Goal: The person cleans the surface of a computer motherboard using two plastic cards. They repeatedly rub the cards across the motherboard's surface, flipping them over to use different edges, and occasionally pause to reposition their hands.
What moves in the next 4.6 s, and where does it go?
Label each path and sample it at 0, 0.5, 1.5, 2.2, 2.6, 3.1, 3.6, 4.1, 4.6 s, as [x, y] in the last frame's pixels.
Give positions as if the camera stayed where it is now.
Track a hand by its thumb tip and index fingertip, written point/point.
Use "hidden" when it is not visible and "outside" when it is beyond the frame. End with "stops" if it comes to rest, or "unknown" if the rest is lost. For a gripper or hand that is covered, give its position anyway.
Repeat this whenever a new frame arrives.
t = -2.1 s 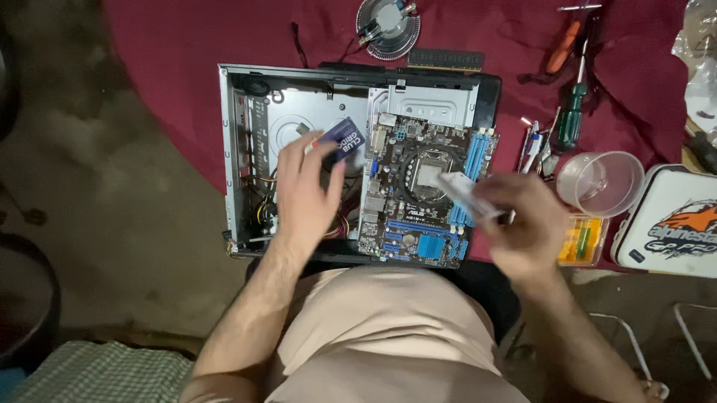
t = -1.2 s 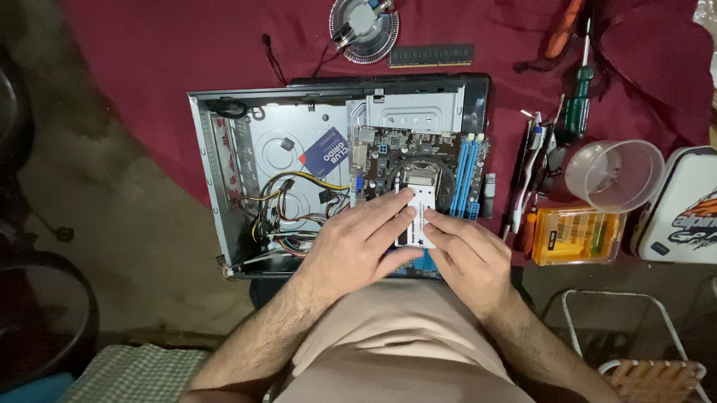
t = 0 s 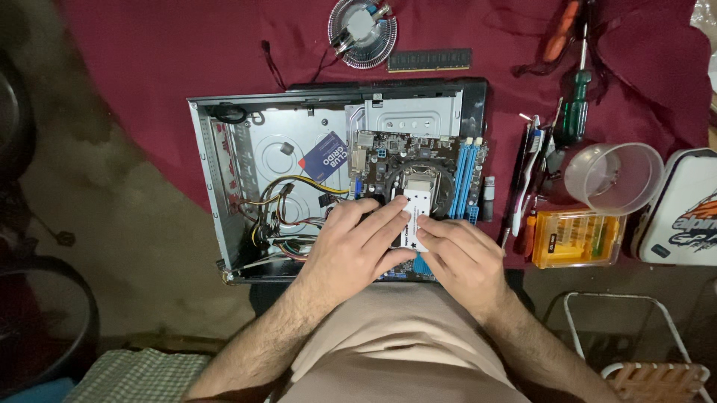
pink and white Sass plastic card: [416, 219] [417, 227] [418, 212] [419, 217] [419, 233] [460, 187] stops
left hand: [416, 252]/[407, 213] [423, 263]/[415, 221] [424, 243]/[413, 208] [425, 247]/[413, 212] [427, 272]/[414, 228] [395, 231]/[386, 206] [388, 223]/[382, 209] [324, 194]/[315, 150] [316, 191]/[316, 137]
right hand: [419, 230]/[418, 238] [424, 237]/[422, 244] [424, 219]/[422, 232] [427, 226]/[423, 236] [429, 243]/[426, 251] [470, 204]/[509, 166] [462, 201]/[485, 178] [474, 199]/[495, 179] [465, 204]/[488, 185]

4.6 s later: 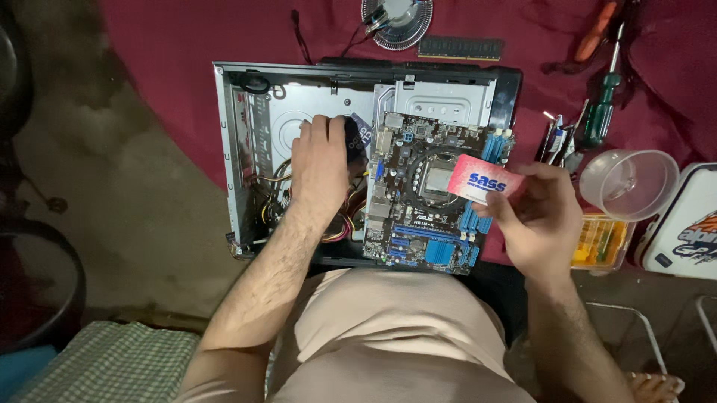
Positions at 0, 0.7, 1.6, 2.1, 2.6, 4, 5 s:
blue Club Grido plastic card: [353, 137] [329, 136] [425, 239] [424, 243] [420, 247] [397, 201] [422, 196]
pink and white Sass plastic card: [484, 181] [478, 200] [469, 233] [474, 232] [490, 222] [460, 174] [465, 179]
left hand: [331, 173]/[337, 118] [327, 144]/[329, 138] [431, 234]/[439, 244] [432, 238]/[438, 249] [427, 243]/[434, 252] [392, 204]/[403, 201] [408, 200]/[435, 190]
right hand: [489, 195]/[514, 178] [462, 219]/[469, 189] [474, 260]/[462, 219] [465, 263]/[460, 228] [474, 231]/[492, 200] [464, 177]/[467, 173] [460, 179]/[461, 163]

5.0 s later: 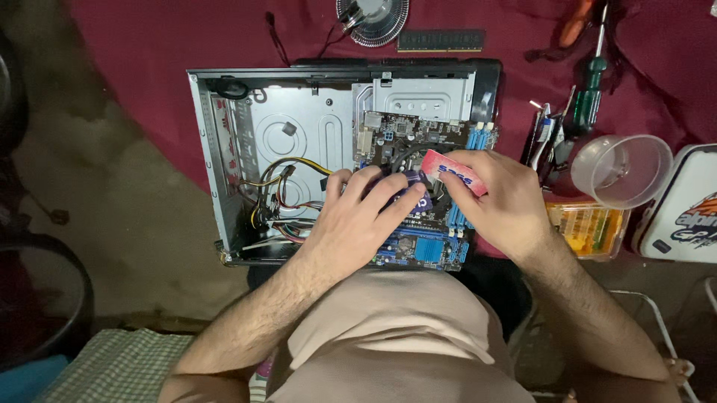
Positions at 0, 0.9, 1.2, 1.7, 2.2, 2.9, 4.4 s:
blue Club Grido plastic card: [408, 194] [406, 195] [387, 171] [397, 174] [381, 168] [416, 166] [374, 186]
pink and white Sass plastic card: [453, 174] [474, 182] [461, 203] [450, 192] [447, 187] [461, 197] [458, 188]
left hand: [393, 199]/[420, 187] [387, 199]/[415, 186] [379, 174]/[386, 154] [385, 174]/[398, 157] [375, 173]/[383, 155] [405, 169]/[420, 152] [361, 185]/[373, 181]
right hand: [448, 173]/[448, 157] [470, 175]/[467, 176] [446, 211]/[451, 197] [443, 185]/[443, 187] [443, 182]/[439, 184] [465, 192]/[460, 197] [463, 186]/[456, 183]

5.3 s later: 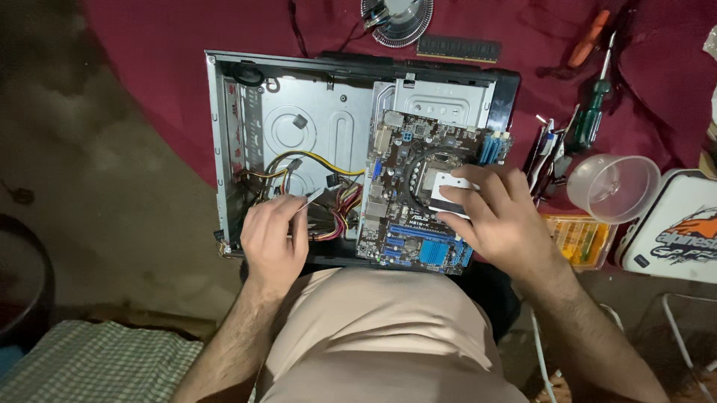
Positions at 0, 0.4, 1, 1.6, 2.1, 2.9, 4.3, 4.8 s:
blue Club Grido plastic card: [308, 200] [306, 200] [306, 200] [306, 200] [307, 200] [308, 202] [422, 196] [406, 175]
pink and white Sass plastic card: [456, 194] [454, 194] [457, 195] [466, 197] [464, 201] [460, 197] [478, 196] [485, 200]
left hand: [302, 206]/[305, 201] [303, 205]/[304, 200] [304, 206]/[305, 201] [305, 205]/[306, 200] [305, 205]/[307, 199] [306, 206]/[308, 200] [428, 207]/[440, 198] [397, 186]/[405, 167]
right hand: [443, 212]/[450, 195] [439, 209]/[443, 190] [444, 210]/[449, 192] [450, 216]/[459, 196] [448, 218]/[456, 198] [445, 210]/[453, 192] [480, 192]/[473, 177] [481, 199]/[479, 187]

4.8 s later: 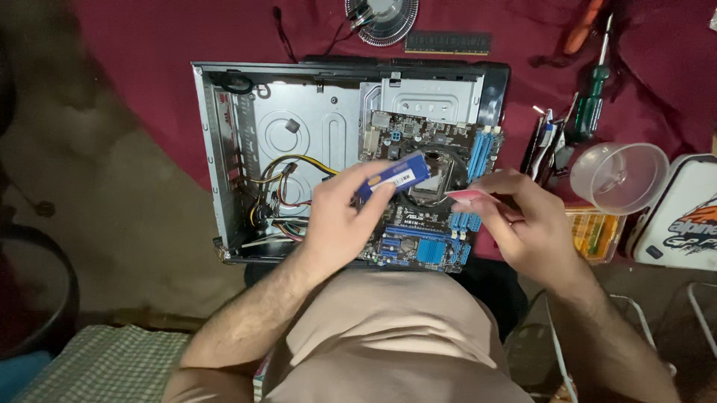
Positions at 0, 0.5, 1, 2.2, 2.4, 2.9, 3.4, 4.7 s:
blue Club Grido plastic card: [395, 177] [400, 184] [404, 189] [393, 179] [397, 181] [396, 187] [396, 192] [367, 178]
pink and white Sass plastic card: [476, 199] [460, 173] [467, 184] [464, 184] [463, 178] [467, 201] [465, 205] [472, 176]
left hand: [387, 188]/[395, 169] [393, 189]/[398, 166] [398, 189]/[406, 167] [390, 183]/[395, 158] [393, 184]/[397, 159] [394, 192]/[397, 165] [392, 198]/[399, 170] [365, 188]/[369, 162]
right hand: [472, 198]/[470, 186] [455, 177]/[451, 169] [458, 182]/[458, 175] [457, 181]/[453, 164] [460, 170]/[455, 158] [466, 203]/[471, 205] [467, 214]/[470, 227] [464, 184]/[475, 147]

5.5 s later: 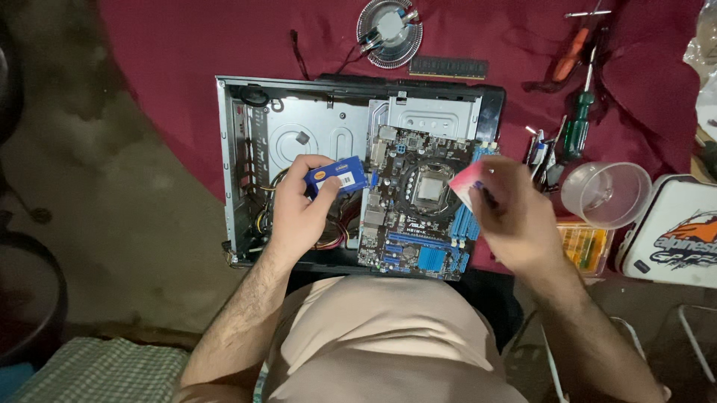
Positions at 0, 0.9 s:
blue Club Grido plastic card: [335, 178] [440, 276]
pink and white Sass plastic card: [473, 186] [499, 227]
left hand: [330, 179]/[332, 167] [433, 293]/[423, 254]
right hand: [478, 193]/[495, 172] [475, 283]/[479, 266]

